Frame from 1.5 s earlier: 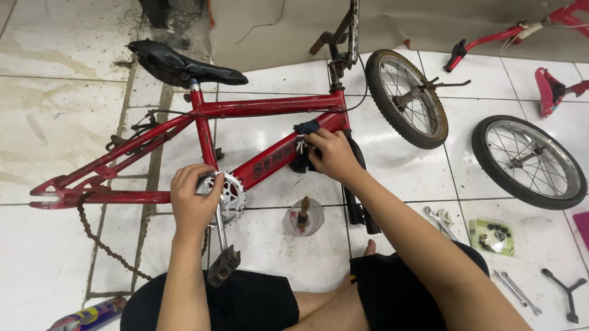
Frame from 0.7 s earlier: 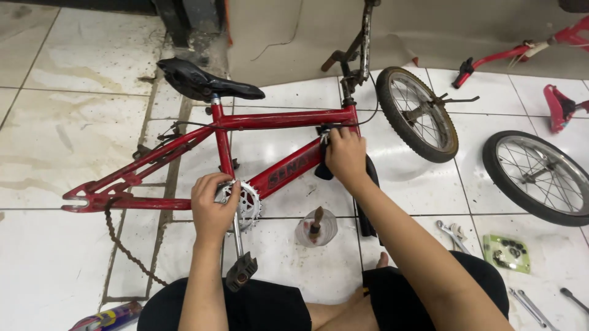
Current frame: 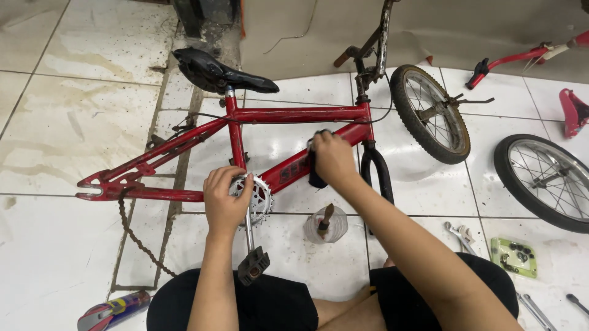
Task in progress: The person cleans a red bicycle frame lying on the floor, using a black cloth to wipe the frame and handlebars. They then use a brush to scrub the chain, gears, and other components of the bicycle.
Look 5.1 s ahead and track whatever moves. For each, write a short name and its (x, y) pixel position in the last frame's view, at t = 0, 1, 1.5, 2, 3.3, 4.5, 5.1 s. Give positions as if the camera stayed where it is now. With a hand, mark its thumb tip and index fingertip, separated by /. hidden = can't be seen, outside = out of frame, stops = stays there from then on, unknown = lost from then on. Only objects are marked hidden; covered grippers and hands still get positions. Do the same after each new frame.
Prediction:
black cloth: (316, 165) (291, 179) (328, 158) (374, 138) (377, 141) (244, 105) (247, 104)
right hand: (319, 152)/(317, 145) (298, 172)/(292, 156) (346, 147)/(341, 135) (384, 128)/(394, 116) (393, 136)/(380, 126) (263, 137)/(241, 116) (250, 125)/(239, 111)

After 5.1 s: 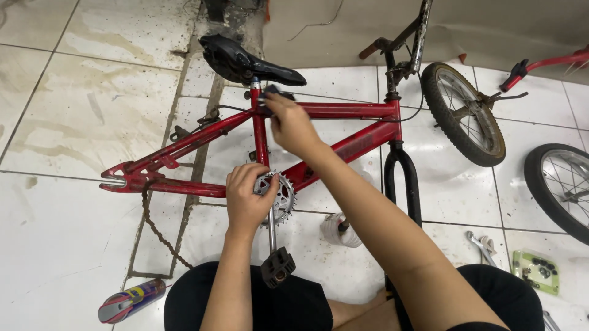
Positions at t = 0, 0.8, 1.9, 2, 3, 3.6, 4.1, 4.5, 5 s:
black cloth: (272, 97) (266, 99) (365, 106) (354, 106) (324, 105) (264, 96) (308, 99) (250, 83) (259, 93)
right hand: (274, 120)/(263, 104) (271, 108)/(264, 96) (363, 101)/(367, 100) (353, 103)/(356, 104) (330, 126)/(323, 109) (270, 117)/(265, 107) (308, 113)/(312, 104) (254, 100)/(245, 91) (269, 104)/(259, 93)

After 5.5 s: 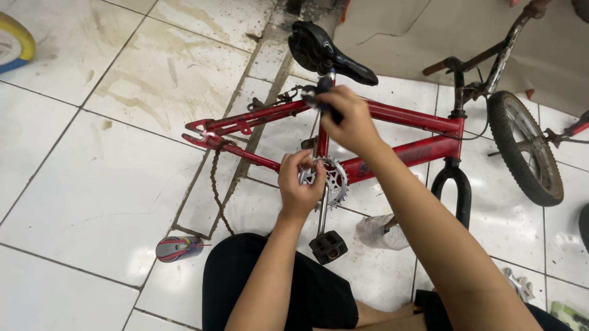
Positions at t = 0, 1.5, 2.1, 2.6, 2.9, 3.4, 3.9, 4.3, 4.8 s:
black cloth: (322, 99) (332, 115) (325, 121) (290, 135) (285, 165) (338, 117) (348, 97) (406, 116) (436, 126)
left hand: (319, 160)/(312, 152) (276, 165)/(251, 159) (252, 159)/(257, 160) (245, 158)/(253, 157) (243, 155)/(255, 152) (270, 164)/(212, 161) (321, 171)/(314, 157) (321, 168)/(315, 153) (315, 168)/(310, 154)
right hand: (324, 114)/(315, 99) (359, 102)/(355, 98) (357, 118)/(347, 106) (286, 140)/(278, 132) (278, 169)/(276, 161) (357, 103)/(353, 101) (366, 113)/(357, 99) (419, 116)/(414, 109) (465, 132)/(462, 130)

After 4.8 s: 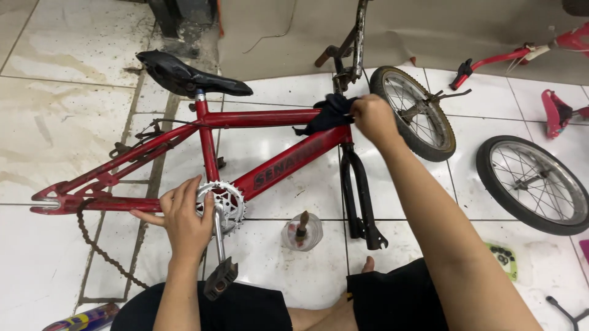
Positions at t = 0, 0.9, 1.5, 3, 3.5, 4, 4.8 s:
black cloth: (329, 114) (347, 138) (362, 214) (360, 214) (356, 208) (338, 254) (338, 254)
clear plastic cup with brush: (302, 232) (302, 232) (302, 232) (295, 226) (300, 233) (312, 242) (480, 195)
left hand: (208, 193)/(201, 180) (207, 195)/(200, 182) (207, 193)/(199, 181) (318, 254)/(286, 205) (325, 259)/(297, 221) (325, 268)/(306, 225) (289, 327)/(282, 305)
right hand: (356, 113)/(352, 112) (380, 130)/(376, 127) (362, 230)/(374, 229) (365, 213)/(364, 201) (366, 212)/(364, 203) (348, 267)/(345, 249) (495, 217)/(495, 213)

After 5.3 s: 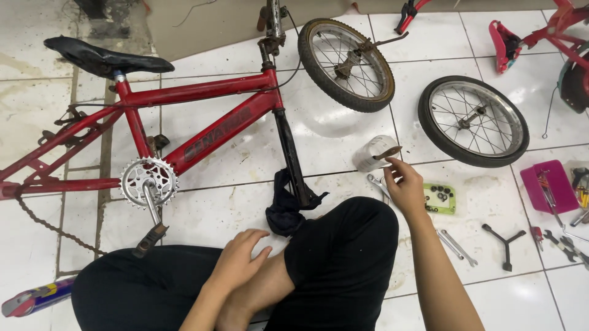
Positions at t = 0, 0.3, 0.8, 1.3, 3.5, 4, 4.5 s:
red bicycle frame: (169, 131) (169, 131) (167, 129) (180, 127) (181, 132) (178, 134) (161, 142)
blue spray can with red top: (39, 297) (39, 297) (39, 297) hidden hidden (407, 234) (429, 256)
left hand: (270, 249)/(268, 235) (221, 195)/(211, 177) (196, 197)/(164, 174) (43, 257)/outside (200, 101)/(204, 92) (188, 102)/(188, 95) (166, 116)/(164, 115)
right hand: (386, 171)/(386, 160) (372, 173)/(368, 167) (274, 130)/(286, 134) (277, 137)/(285, 143) unknown

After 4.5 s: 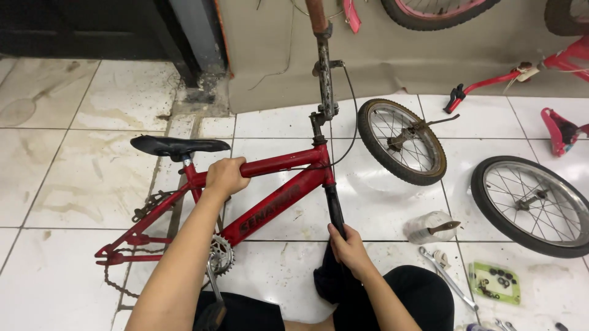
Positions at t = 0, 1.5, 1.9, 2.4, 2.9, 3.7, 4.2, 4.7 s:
red bicycle frame: (235, 196) (252, 201) (242, 205) (256, 208) (264, 208) (201, 261) (231, 215) (231, 215)
left hand: (245, 175)/(242, 174) (233, 176)/(246, 166) (227, 185)/(237, 174) (238, 193)/(242, 188) (250, 184)/(250, 174) (210, 250)/(204, 232) (229, 253)/(226, 246) (228, 248)/(224, 241)
right hand: (329, 225)/(335, 239) (303, 295)/(307, 300) (286, 294)/(297, 300) (286, 283)/(296, 293) (371, 281)/(379, 260) (389, 218)/(344, 192) (367, 221)/(349, 211) (373, 201)/(350, 203)

